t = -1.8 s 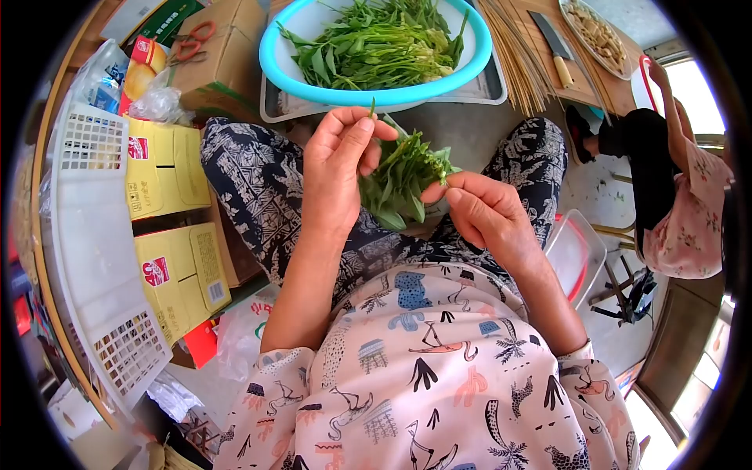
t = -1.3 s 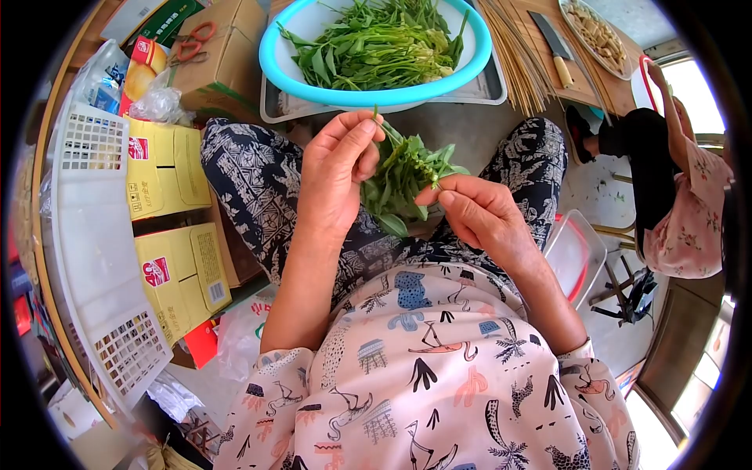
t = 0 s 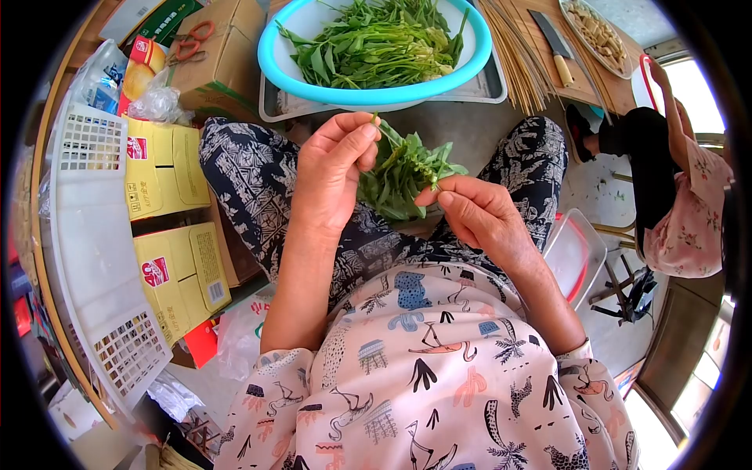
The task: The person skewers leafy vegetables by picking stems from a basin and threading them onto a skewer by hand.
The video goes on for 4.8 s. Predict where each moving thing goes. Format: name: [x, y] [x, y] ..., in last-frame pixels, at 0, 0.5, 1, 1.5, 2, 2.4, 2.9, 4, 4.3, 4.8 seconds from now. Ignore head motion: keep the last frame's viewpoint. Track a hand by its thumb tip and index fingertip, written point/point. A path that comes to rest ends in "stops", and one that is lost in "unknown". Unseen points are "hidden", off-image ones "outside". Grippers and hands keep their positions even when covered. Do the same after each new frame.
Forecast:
metal skewer with leafy greens: [416, 166] [416, 165] [417, 164] [417, 164] [416, 168] [410, 176] [413, 190] [444, 145] [437, 144] [441, 136]
left hand: [369, 128]/[372, 120] [366, 133]/[369, 124] [368, 135]/[373, 130] [384, 142]/[391, 132] [409, 146]/[424, 141] [417, 173]/[423, 164] [425, 187]/[428, 177] [298, 25]/[307, 23] [336, 24]/[332, 20] [321, 39]/[317, 36]

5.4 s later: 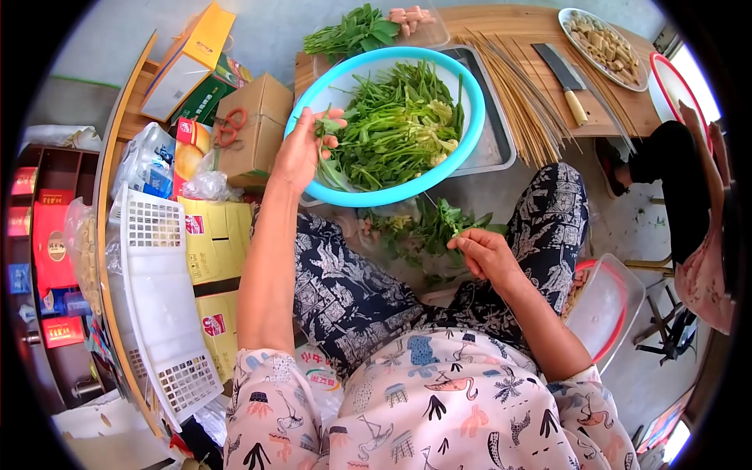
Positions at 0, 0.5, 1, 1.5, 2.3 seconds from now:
metal skewer with leafy greens: [445, 220] [449, 218] [455, 217] [449, 221] [461, 220]
handful of leafy green stems: [328, 143] [328, 138] [342, 121] [292, 118] [263, 146]
left hand: [318, 113]/[336, 111] [333, 98]/[337, 96] [367, 84]/[358, 80] [265, 80]/[273, 82] [297, 116]/[296, 115]
right hand: [461, 240]/[453, 249] [462, 240]/[454, 249] [466, 238]/[457, 247] [463, 239]/[455, 248] [475, 234]/[467, 242]

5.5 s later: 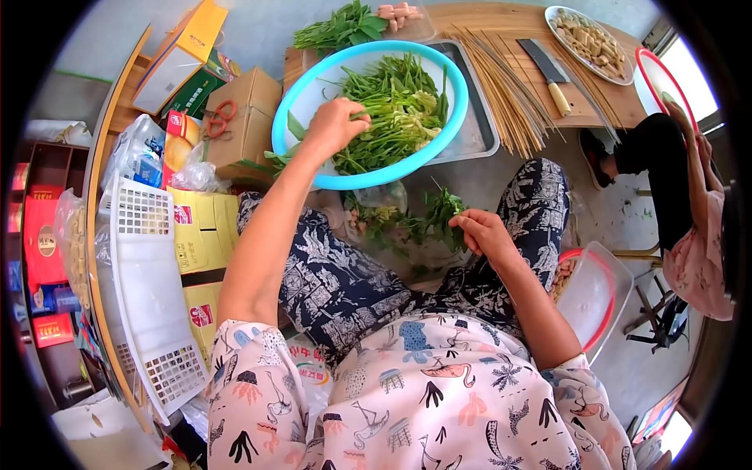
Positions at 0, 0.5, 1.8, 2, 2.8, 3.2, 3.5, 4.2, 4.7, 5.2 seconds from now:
handful of leafy green stems: [298, 146] [299, 144] [315, 137] [310, 140] [317, 128] [331, 124] [332, 115] [296, 119] [321, 127] [314, 134]
left hand: [365, 125]/[364, 119] [301, 89]/[303, 88] [299, 79]/[303, 76] [279, 84]/[285, 81] [321, 81]/[326, 82] [338, 79]/[340, 76] [334, 68]/[333, 66] [299, 67]/[299, 63] [359, 102]/[358, 95] [343, 97]/[336, 96]

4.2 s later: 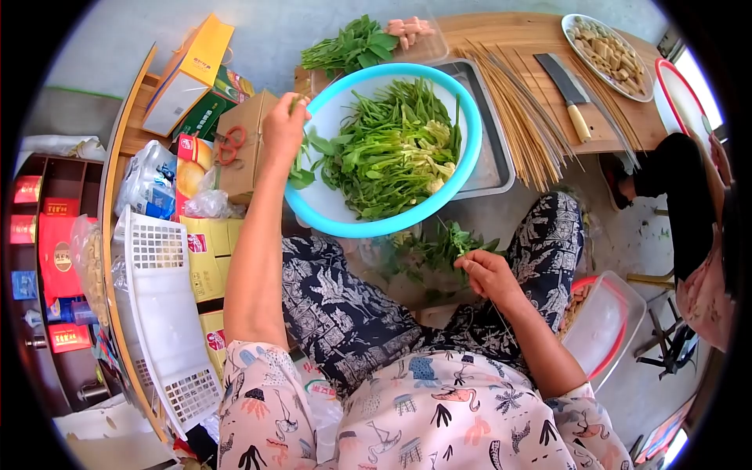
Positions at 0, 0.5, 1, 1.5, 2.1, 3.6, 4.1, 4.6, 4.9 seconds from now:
metal skewer with leafy greens: [454, 241] [454, 240] [455, 240] [458, 243] [462, 247] [465, 258] [434, 297] [399, 322] [402, 317]
handful of leafy green stems: [303, 157] [331, 160] [323, 169] [297, 195] [335, 181] [228, 365] [346, 336] [348, 339] [352, 339]
left hand: [303, 102]/[303, 97] [369, 133]/[368, 125] [352, 130]/[345, 128] [323, 137]/[318, 135] [392, 155]/[391, 143] [174, 361]/[176, 348] [333, 285]/[337, 274] [337, 284]/[342, 275] [344, 284]/[351, 274]

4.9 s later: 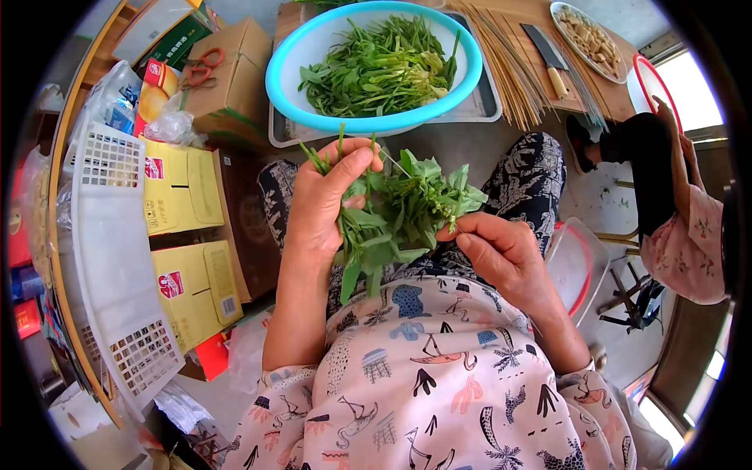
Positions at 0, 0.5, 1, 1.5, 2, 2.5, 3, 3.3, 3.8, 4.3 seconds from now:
metal skewer with leafy greens: [432, 195] [428, 191] [426, 191] [422, 190] [432, 175] [424, 192] [424, 193] stops
left hand: [367, 153]/[370, 149] [367, 152]/[371, 148] [367, 154]/[369, 151] [379, 166]/[380, 164] [353, 153]/[365, 159] [360, 152]/[369, 148] [362, 156]/[371, 151] [363, 156]/[371, 153] [363, 158]/[371, 156] [362, 162]/[373, 161]
right hand: [463, 241]/[451, 240] [460, 234]/[448, 233] [459, 231]/[446, 233] [453, 228]/[441, 232] [466, 206]/[449, 207] [460, 227]/[442, 232] [455, 229]/[440, 235] stops

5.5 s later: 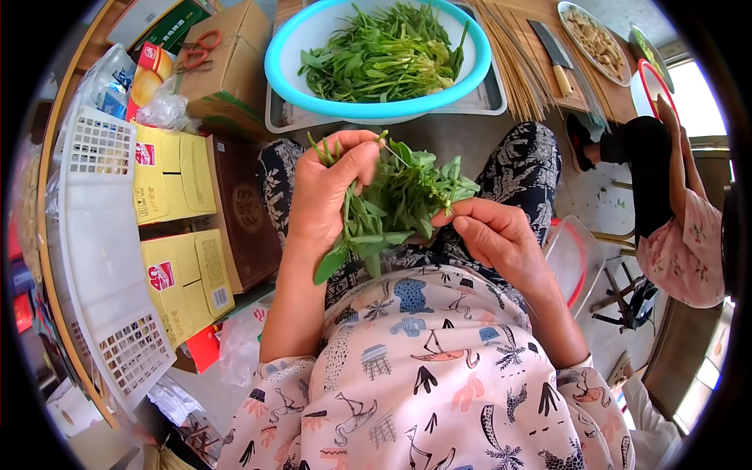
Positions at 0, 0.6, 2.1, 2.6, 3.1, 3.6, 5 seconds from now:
metal skewer with leafy greens: [427, 184] hidden [427, 162] [428, 170] [423, 183] [442, 143] [462, 150]
handful of leafy green stems: [360, 221] [358, 222] [265, 175] [356, 197] [360, 206] [371, 212] [379, 185]
left hand: [372, 147]/[377, 143] [369, 146]/[374, 143] [282, 104]/[292, 99] [422, 159]/[426, 128] [423, 175]/[424, 158] [387, 138]/[389, 140] [372, 111]/[374, 105]

